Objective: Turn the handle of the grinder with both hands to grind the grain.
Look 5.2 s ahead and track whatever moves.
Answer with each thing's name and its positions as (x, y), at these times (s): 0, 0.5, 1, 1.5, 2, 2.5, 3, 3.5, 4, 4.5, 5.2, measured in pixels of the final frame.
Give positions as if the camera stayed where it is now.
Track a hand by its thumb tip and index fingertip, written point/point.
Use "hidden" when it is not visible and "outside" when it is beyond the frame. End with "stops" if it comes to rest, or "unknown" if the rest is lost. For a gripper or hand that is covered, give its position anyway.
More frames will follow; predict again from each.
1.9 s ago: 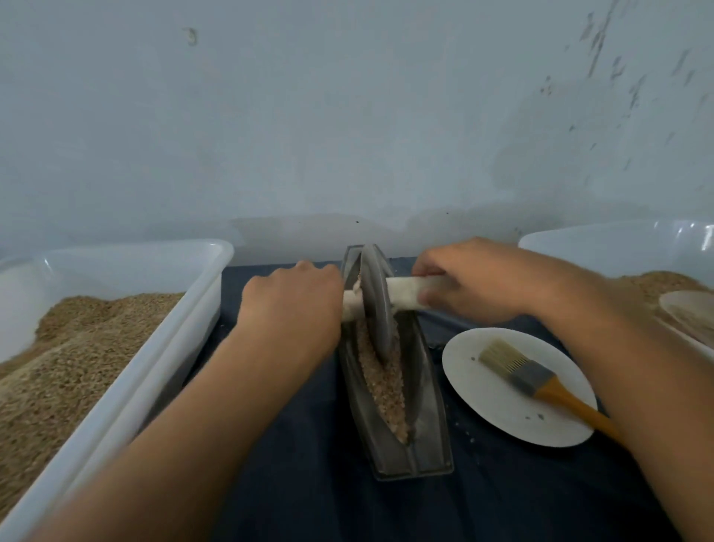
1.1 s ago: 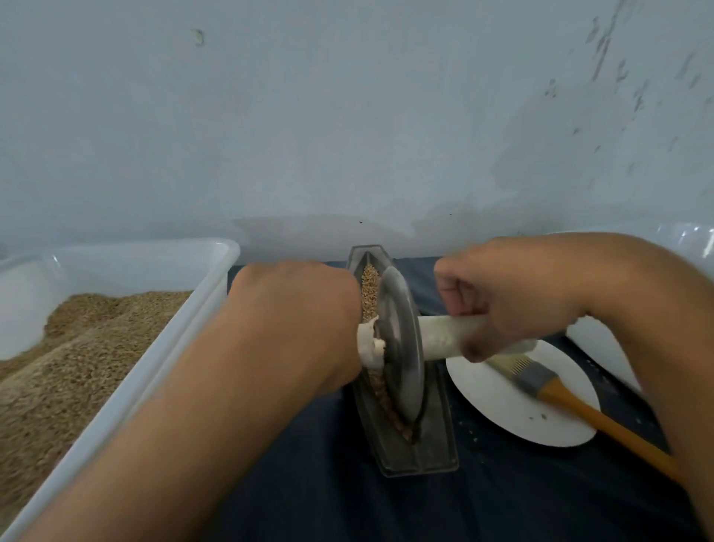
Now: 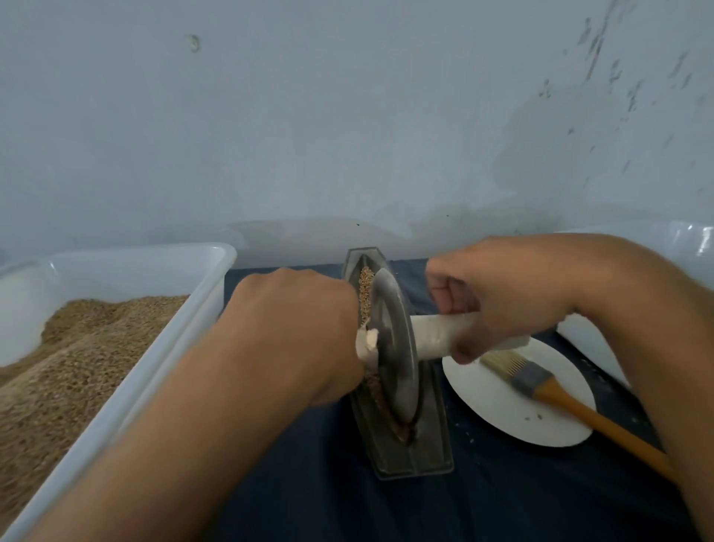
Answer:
metal grinding wheel with white handles: (394, 343) (373, 276) (391, 340) (380, 280) (392, 335) (381, 287) (383, 321) (380, 306) (385, 300) (373, 320) (387, 325)
left hand: (367, 344)/(334, 325) (341, 276)/(340, 276) (368, 333)/(338, 319) (348, 273)/(345, 276) (364, 333)/(338, 326) (335, 288)/(343, 281) (358, 329)/(341, 318) (350, 291)/(340, 287) (364, 296)/(346, 292) (359, 316)/(334, 315) (365, 325)/(343, 321)
right hand: (451, 365)/(449, 312) (412, 266)/(412, 262) (445, 364)/(444, 316) (411, 273)/(417, 276) (440, 356)/(437, 311) (410, 283)/(418, 280) (433, 336)/(433, 302) (421, 303)/(418, 291) (423, 291)/(431, 289) (418, 318)/(421, 295) (430, 336)/(437, 306)

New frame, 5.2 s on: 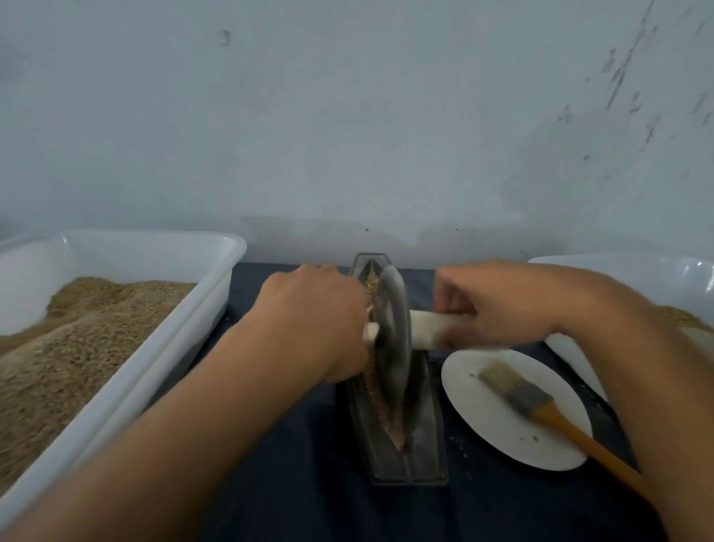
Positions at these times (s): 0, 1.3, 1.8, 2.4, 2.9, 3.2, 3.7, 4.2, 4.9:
metal grinding wheel with white handles: (392, 331) (410, 353) (382, 281) (401, 353) (383, 283) (390, 301) (392, 341) (377, 286) (381, 328)
left hand: (370, 329)/(348, 323) (384, 338)/(349, 329) (343, 284)/(352, 272) (368, 342)/(337, 332) (350, 285)/(358, 272) (360, 302)/(360, 293) (368, 335)/(339, 329) (345, 292)/(350, 285) (356, 330)/(343, 325)
right hand: (433, 346)/(442, 317) (451, 386)/(450, 334) (412, 275)/(416, 271) (446, 378)/(440, 331) (415, 275)/(422, 274) (423, 310)/(429, 296) (437, 352)/(433, 327) (417, 271)/(412, 271) (424, 334)/(422, 311)

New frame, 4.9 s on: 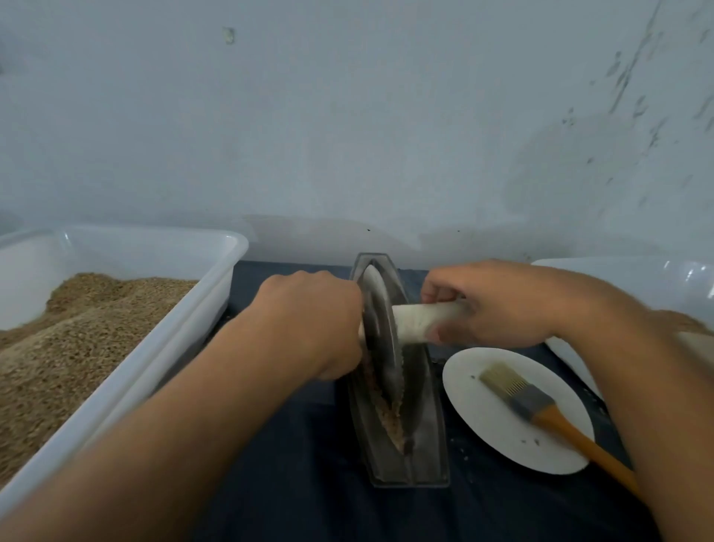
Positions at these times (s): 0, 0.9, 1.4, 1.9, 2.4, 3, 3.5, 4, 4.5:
metal grinding wheel with white handles: (382, 329) (383, 353) (380, 287) (394, 342) (385, 300) (390, 334) (387, 315) (388, 315) (387, 329)
left hand: (357, 330)/(344, 325) (371, 350)/(353, 322) (355, 287)/(355, 277) (375, 353)/(363, 328) (350, 298)/(354, 290) (360, 338)/(348, 321) (363, 307)/(355, 307) (361, 311)/(353, 308) (363, 315)/(347, 310)
right hand: (425, 335)/(424, 311) (432, 378)/(435, 330) (409, 293)/(416, 280) (435, 373)/(442, 330) (413, 309)/(415, 290) (424, 357)/(428, 318) (415, 323)/(423, 316) (415, 326)/(430, 309) (414, 340)/(426, 320)

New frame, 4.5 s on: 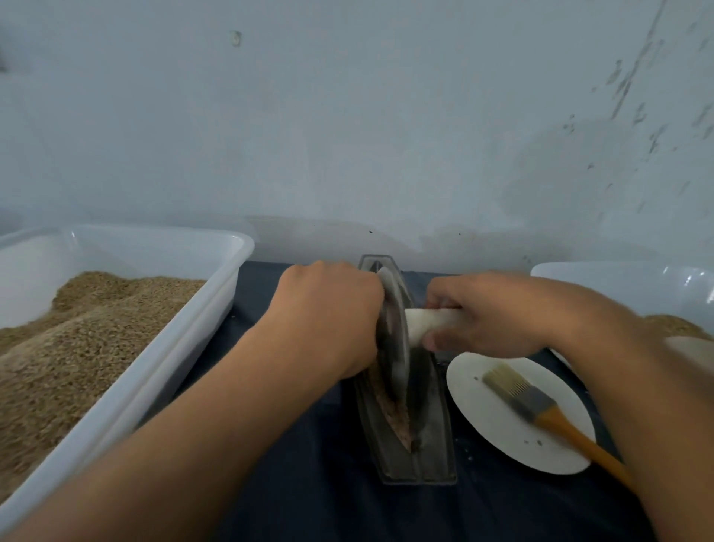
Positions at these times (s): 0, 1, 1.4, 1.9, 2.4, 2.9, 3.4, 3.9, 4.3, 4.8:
metal grinding wheel with white handles: (394, 330) (392, 339) (389, 290) (400, 339) (394, 297) (401, 340) (388, 299) (399, 335) (393, 315) (392, 322)
left hand: (370, 316)/(355, 310) (373, 336)/(354, 319) (364, 288)/(369, 283) (370, 331)/(362, 314) (366, 297)/(373, 287) (371, 324)/(370, 312) (355, 296)/(363, 292) (377, 325)/(364, 308) (360, 306)/(357, 298) (367, 319)/(355, 312)
right hand: (420, 340)/(431, 321) (425, 352)/(434, 323) (416, 292)/(424, 284) (433, 359)/(443, 326) (420, 292)/(428, 299) (433, 358)/(451, 330) (413, 296)/(427, 299) (430, 348)/(440, 324) (419, 317)/(432, 312) (425, 329)/(440, 315)

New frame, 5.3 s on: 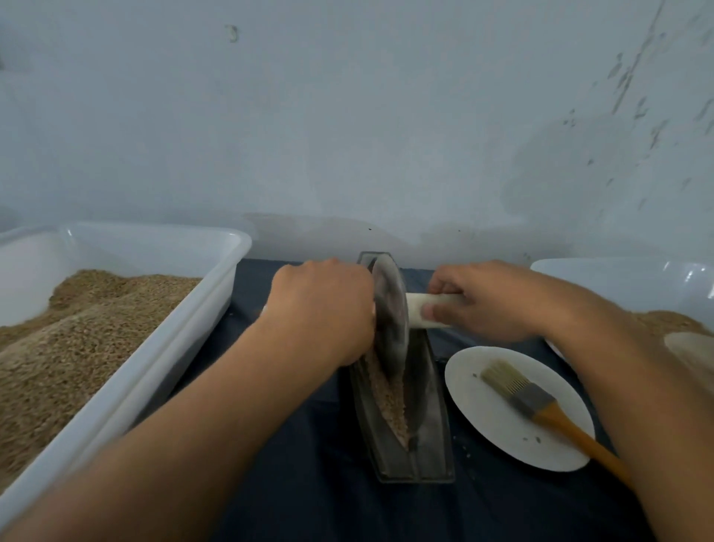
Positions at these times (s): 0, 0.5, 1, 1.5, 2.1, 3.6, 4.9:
left hand: (364, 306)/(356, 306) (355, 313)/(355, 297) (358, 304)/(358, 302) (358, 306)/(357, 299) (363, 307)/(357, 304) (365, 308)/(363, 286) (361, 316)/(355, 306)
right hand: (421, 305)/(431, 302) (429, 324)/(425, 296) (432, 321)/(424, 303) (415, 315)/(410, 295) (413, 307)/(428, 311) (424, 327)/(418, 300) (418, 334)/(409, 302)

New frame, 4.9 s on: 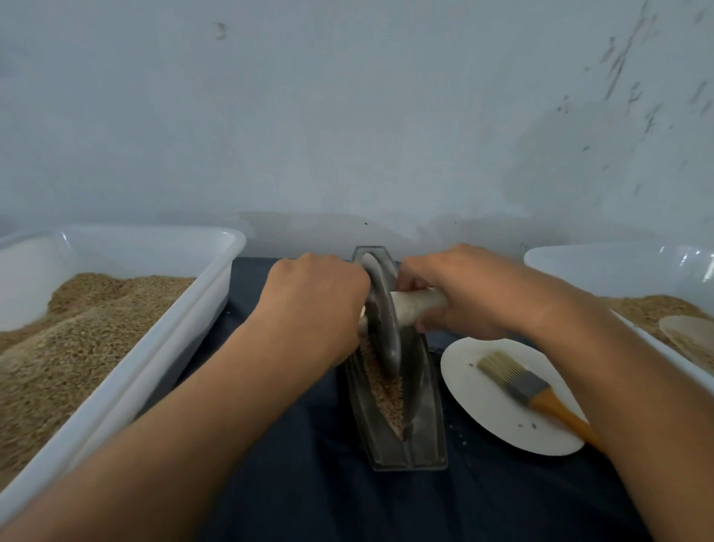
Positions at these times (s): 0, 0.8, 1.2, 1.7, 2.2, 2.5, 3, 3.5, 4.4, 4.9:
metal grinding wheel with white handles: (382, 313) (387, 285) (385, 327) (382, 284) (381, 325) (385, 289) (389, 327) (379, 297) (387, 320) (378, 281)
left hand: (355, 309)/(349, 299) (354, 285)/(361, 280) (356, 316)/(342, 311) (354, 287)/(358, 283) (361, 321)/(343, 313) (354, 293)/(357, 286) (364, 323)/(349, 321) (353, 301)/(350, 301) (360, 315)/(348, 313) (347, 294)/(358, 274)
right hand: (412, 325)/(403, 294) (417, 284)/(410, 273) (422, 345)/(423, 309) (411, 286)/(408, 276) (411, 335)/(411, 307) (409, 285)/(410, 283) (416, 341)/(424, 312) (401, 301)/(408, 294) (414, 343)/(414, 306) (399, 288)/(393, 268)

